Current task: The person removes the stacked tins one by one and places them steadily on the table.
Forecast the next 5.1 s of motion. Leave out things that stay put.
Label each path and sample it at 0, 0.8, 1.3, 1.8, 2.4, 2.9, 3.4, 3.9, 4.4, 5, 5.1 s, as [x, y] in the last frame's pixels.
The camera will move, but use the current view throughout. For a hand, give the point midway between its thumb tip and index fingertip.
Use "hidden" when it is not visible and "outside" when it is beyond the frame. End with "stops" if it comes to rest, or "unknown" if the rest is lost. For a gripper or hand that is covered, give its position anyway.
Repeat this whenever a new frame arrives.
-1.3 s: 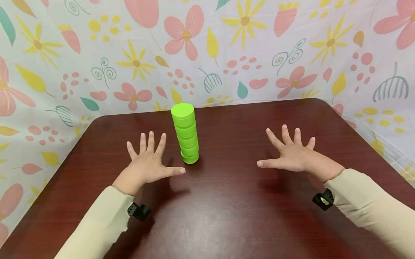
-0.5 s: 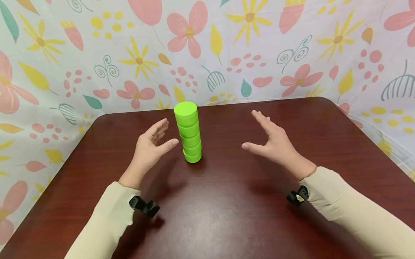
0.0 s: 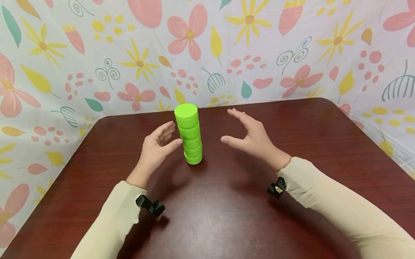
green round tin: [187, 116] [187, 116] [186, 116] [187, 116] [189, 110] [205, 103] [213, 114] [215, 130] [214, 141] [216, 148] [216, 149]
left hand: [184, 132] [190, 131] [192, 129] stops
right hand: [233, 125] [208, 112] [198, 111] [196, 111] [198, 106] [213, 100] [222, 110] [224, 127] [222, 139] [224, 146] [224, 147]

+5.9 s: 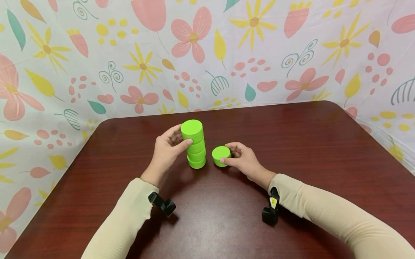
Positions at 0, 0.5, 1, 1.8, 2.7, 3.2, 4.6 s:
green round tin: [192, 131] [192, 131] [192, 131] [192, 131] [193, 133] [192, 133] [218, 124]
left hand: [196, 132] [196, 133] [196, 132] [194, 136] [198, 142] stops
right hand: [229, 154] [229, 154] [229, 156] [223, 132] [201, 128] [201, 128] [227, 119]

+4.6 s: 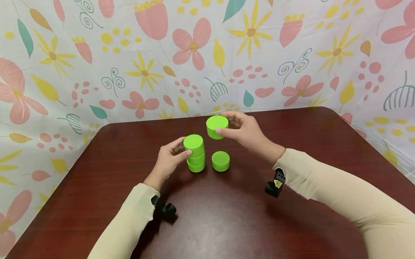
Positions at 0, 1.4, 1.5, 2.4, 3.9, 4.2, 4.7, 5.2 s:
green round tin: [217, 127] [241, 144] [243, 145] [242, 157] [245, 158] stops
right hand: [225, 123] [249, 142] [249, 144] [249, 155] [251, 157] [251, 145] [221, 132] [204, 139]

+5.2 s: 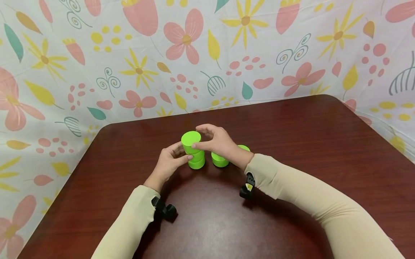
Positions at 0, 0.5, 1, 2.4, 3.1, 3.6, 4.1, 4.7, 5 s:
green round tin: [191, 142] [191, 143] [192, 141] [226, 127] [245, 127] [258, 132] [263, 141] [262, 150] [261, 153]
right hand: [201, 136] [200, 138] [200, 136] [234, 124] [255, 124] [267, 128] [272, 138] [271, 146] [270, 149]

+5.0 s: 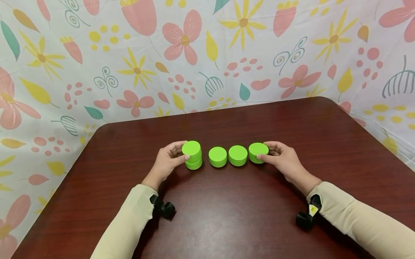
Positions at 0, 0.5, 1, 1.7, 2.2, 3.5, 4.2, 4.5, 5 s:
green round tin: [192, 151] [192, 151] [192, 151] [192, 151] [192, 151] [191, 151] [198, 142] [210, 138] [232, 134]
left hand: [196, 150] [195, 150] [195, 150] [193, 149] [193, 156] stops
right hand: [267, 150] [267, 151] [267, 152] [263, 130] [213, 142] [199, 148] [207, 140] [219, 136] [242, 131]

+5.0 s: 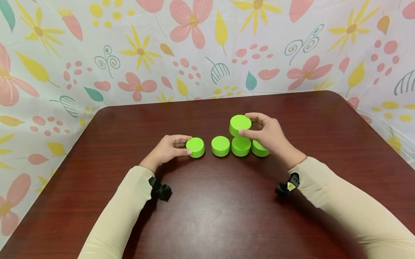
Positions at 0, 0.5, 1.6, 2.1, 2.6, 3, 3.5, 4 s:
green round tin: [240, 126] [260, 127] [286, 134] [285, 140] [284, 144] stops
right hand: [248, 124] [268, 125] [295, 132] [294, 137] [292, 142] stops

